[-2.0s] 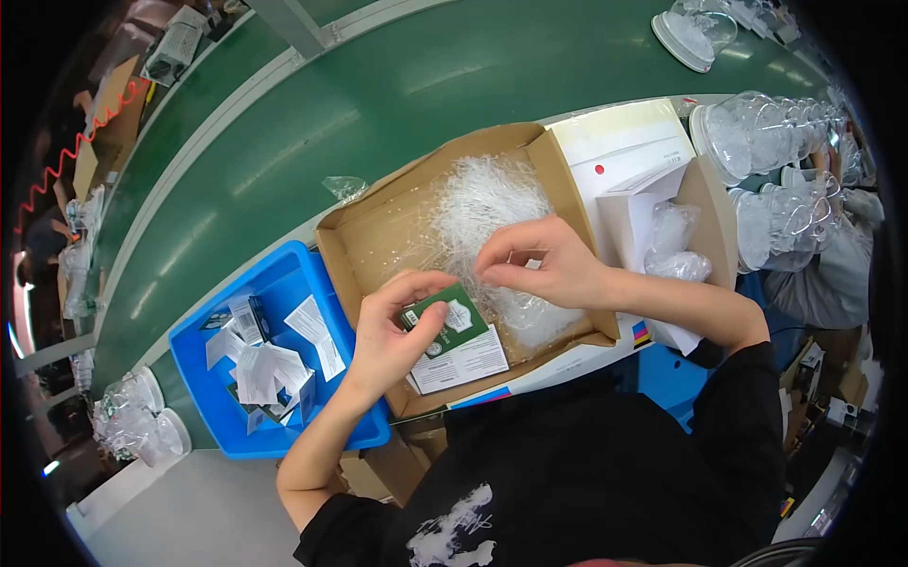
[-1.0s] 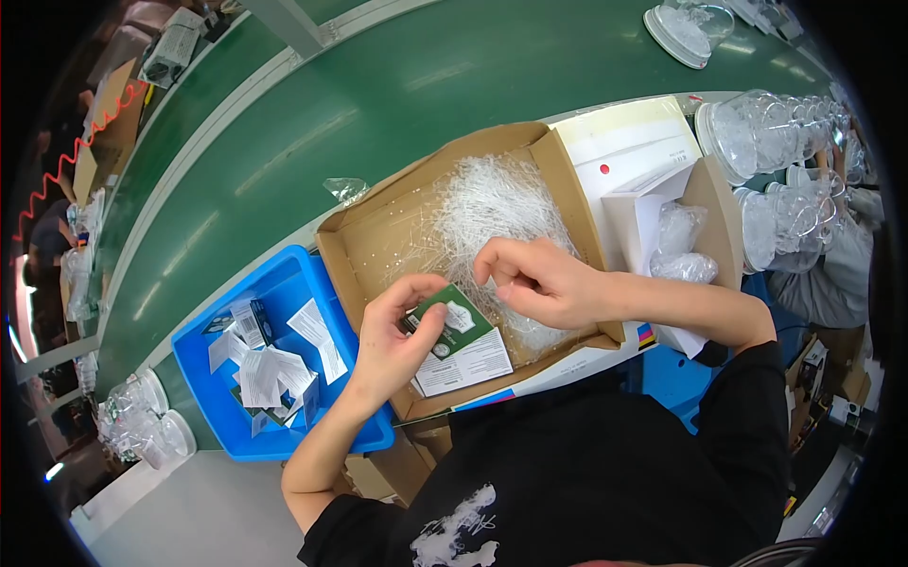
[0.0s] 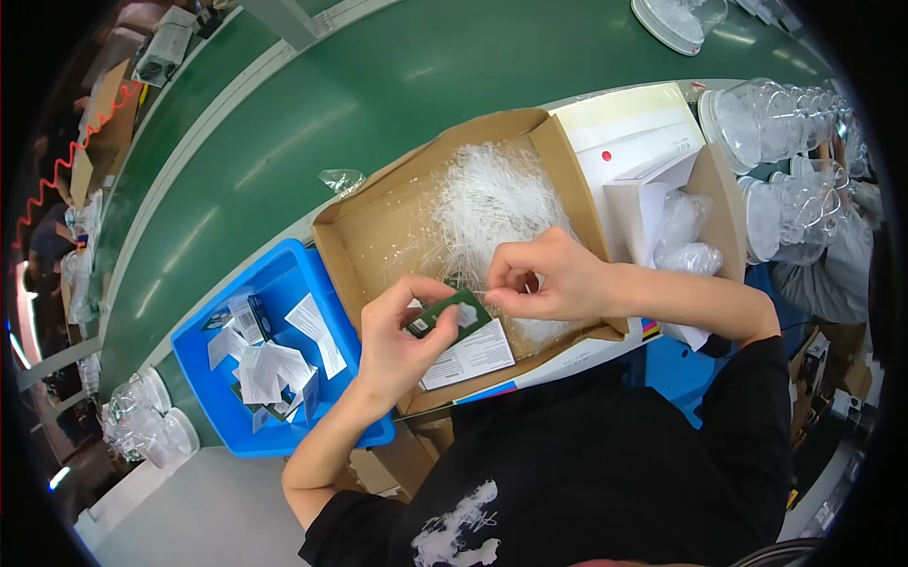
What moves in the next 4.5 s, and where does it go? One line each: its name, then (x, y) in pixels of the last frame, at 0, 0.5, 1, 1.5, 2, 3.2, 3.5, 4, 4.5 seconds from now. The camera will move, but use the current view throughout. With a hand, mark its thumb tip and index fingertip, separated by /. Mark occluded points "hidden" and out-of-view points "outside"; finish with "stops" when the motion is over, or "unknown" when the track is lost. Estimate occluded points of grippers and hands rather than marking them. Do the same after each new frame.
green folded product tag: (454, 315) (455, 316) (462, 313) (463, 310) (469, 313) (493, 339) (489, 341) (492, 330) (441, 342)
thin clear plastic tag fastener: (482, 293) (482, 300) (477, 302) (475, 303) (477, 312) (478, 319) (475, 318) (460, 305) (465, 308)
left hand: (455, 309)/(446, 294) (462, 318)/(445, 317) (467, 321)/(451, 328) (472, 326)/(459, 328) (477, 329)/(465, 326) (473, 328)/(473, 319) (468, 325)/(465, 316) (450, 329)/(443, 325) (434, 309)/(428, 304)
right hand: (495, 300)/(504, 295) (498, 310)/(511, 304) (498, 309)/(509, 306) (487, 301)/(500, 299) (486, 303)/(478, 275) (495, 310)/(487, 322) (495, 312)/(486, 323) (499, 266)/(476, 265) (490, 317)/(475, 321)

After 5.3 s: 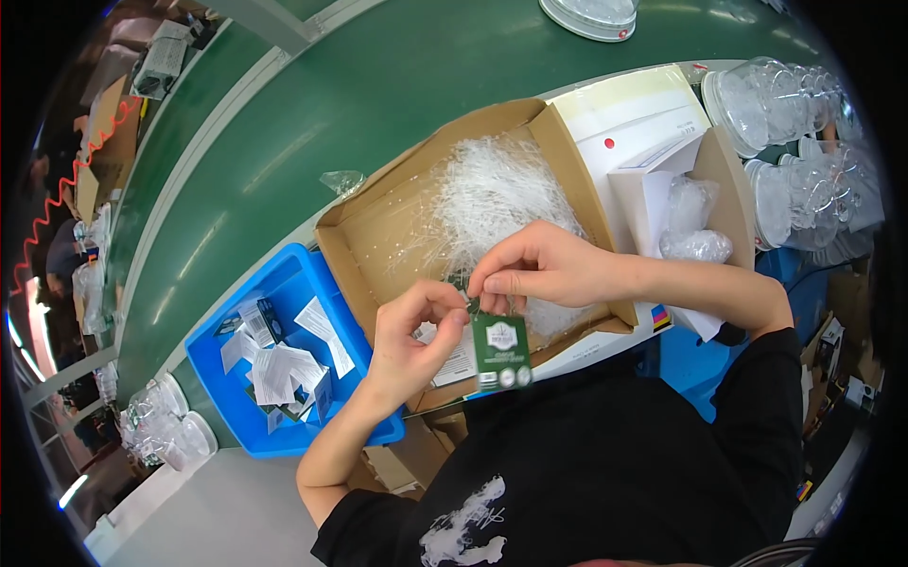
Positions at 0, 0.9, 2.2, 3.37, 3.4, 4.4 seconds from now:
green folded product tag: (501, 350) (492, 322) (489, 324) (489, 335) (489, 334) (480, 329)
thin clear plastic tag fastener: (468, 299) (473, 302) (475, 308) (483, 313) (483, 312) hidden
left hand: (458, 313)/(458, 303) (469, 315)/(461, 289) (467, 316)/(458, 286) (481, 323)/(473, 296) (482, 323)/(473, 295) (456, 318)/(430, 320)
right hand: (491, 290)/(475, 297) (489, 301)/(477, 296) (495, 306)/(485, 304) (501, 319)/(497, 314) (501, 319)/(497, 313) (478, 320)/(469, 315)

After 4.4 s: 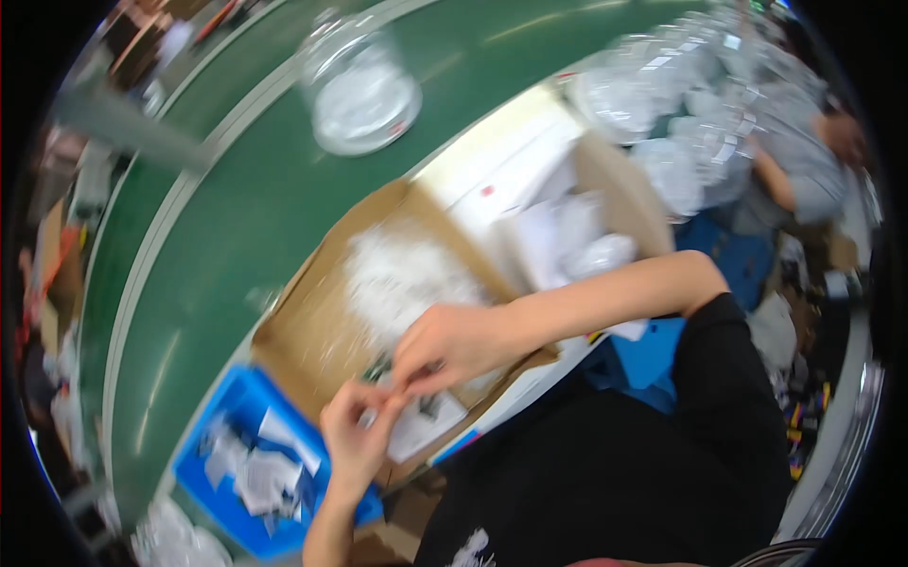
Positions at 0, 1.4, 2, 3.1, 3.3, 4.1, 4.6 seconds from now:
green folded product tag: (423, 401) hidden (389, 354) (272, 120) (275, 129) (253, 163) hidden
clear dome with white base: (356, 88) (356, 88) (356, 88) (356, 88) (356, 88) (356, 88) (276, 186)
left hand: (399, 397)/(377, 406) (383, 368)/(368, 368) (381, 359)/(336, 309) (258, 101)/(240, 86) (259, 105)/(246, 83) (244, 119)/(241, 102) (231, 137)/(231, 121)
right hand: (417, 394)/(408, 393) (400, 372)/(401, 367) (380, 310)/(384, 300) (275, 77)/(289, 80) (267, 83)/(285, 85) (239, 113)/(262, 117) (230, 128)/(247, 131)

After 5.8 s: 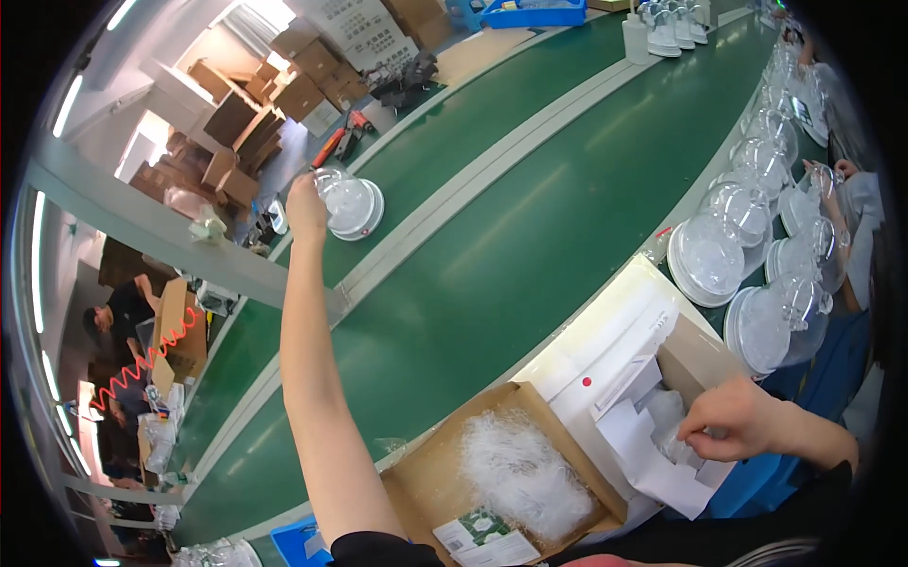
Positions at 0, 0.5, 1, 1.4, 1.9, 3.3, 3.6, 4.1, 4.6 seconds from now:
green folded product tag: hidden hidden hidden (494, 552) (503, 544) (494, 523) (465, 514) (445, 500) (444, 499)
thin clear plastic tag fastener: hidden hidden hidden hidden hidden hidden (484, 443) (483, 478) (495, 488)
left hand: (317, 185)/(317, 172) (409, 307)/(410, 287) (483, 505)/(479, 495) (482, 511)/(474, 501) (502, 547)/(500, 526) (484, 541)/(477, 493) (466, 528)/(465, 500) (432, 503)/(436, 485) (418, 502)/(430, 485)
right hand: (691, 443)/(685, 441) (681, 451)/(676, 451) (542, 506)/(530, 497) (518, 452)/(516, 445) (497, 459)/(515, 452) (495, 462)/(481, 464) (498, 442)/(486, 441) (497, 477)/(487, 475) (520, 488)/(511, 490)

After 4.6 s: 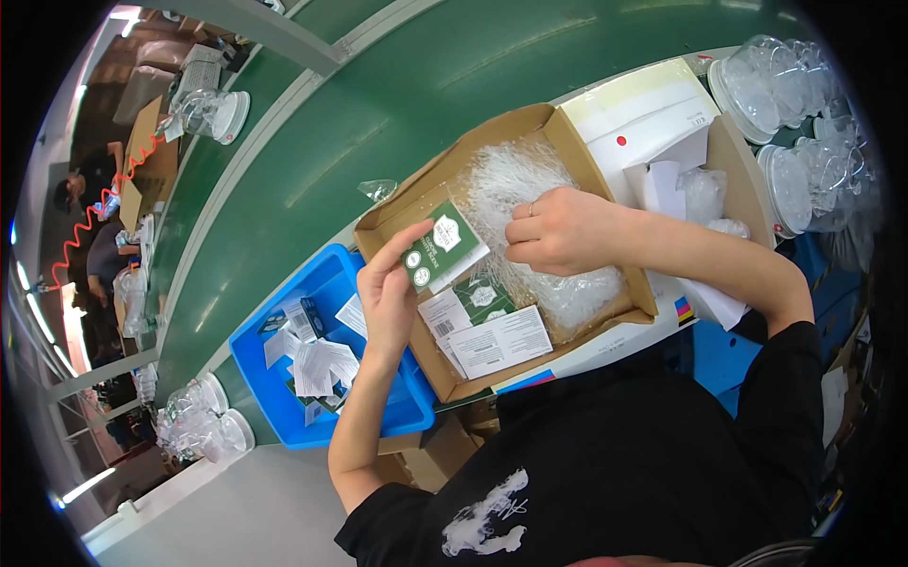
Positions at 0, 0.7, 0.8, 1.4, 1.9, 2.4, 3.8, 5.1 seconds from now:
green folded product tag: (444, 247) (443, 256) (442, 256) (460, 265) (482, 269) (487, 277) (539, 305) (462, 313)
thin clear plastic tag fastener: (505, 248) (501, 261) (506, 266) (494, 232) (491, 245) (491, 246) hidden (472, 297)
left hand: (408, 257)/(427, 231) (423, 253)/(414, 237) (425, 254)/(416, 244) (443, 264)/(449, 234) (473, 276)/(478, 241) (479, 284)/(482, 248) (511, 278)/(513, 295) (455, 296)/(456, 299)
right hand: (534, 254)/(525, 252) (516, 264)/(525, 251) (518, 266)/(525, 253) (519, 239)/(514, 238) (517, 252)/(507, 248) (518, 246)/(507, 249) (534, 245)/(525, 239) (493, 307)/(482, 303)

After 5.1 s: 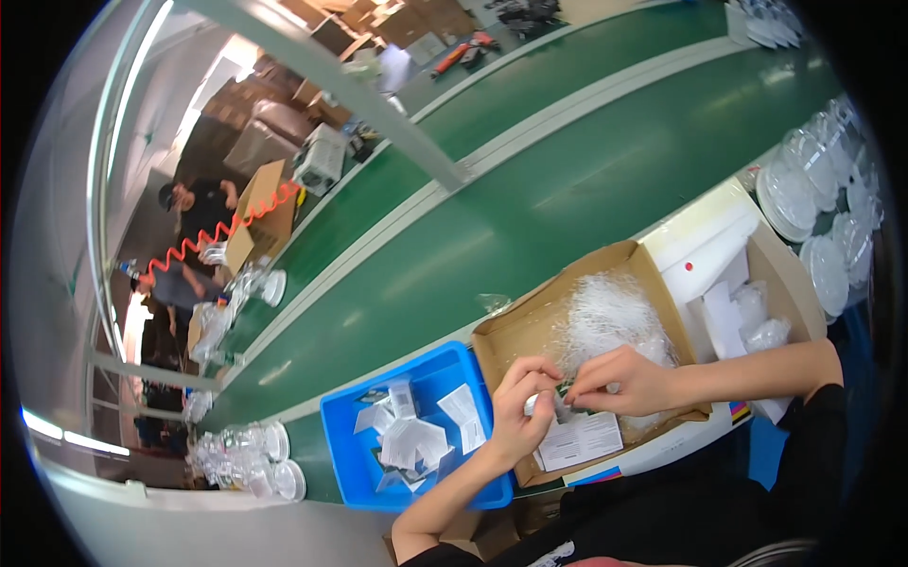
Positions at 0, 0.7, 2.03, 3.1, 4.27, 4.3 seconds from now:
green folded product tag: (558, 403) (555, 396) (574, 385) (575, 392) stops
thin clear plastic tag fastener: (565, 393) (554, 376) (574, 370) (573, 377) stops
left hand: (552, 391)/(552, 393) (534, 368)/(539, 364) (565, 378)/(563, 359) unknown
right hand: (580, 402)/(572, 398) (579, 392)/(570, 390) (589, 371)/(580, 366) (589, 381)/(578, 377) (594, 387)/(591, 382) (594, 387)/(591, 382)

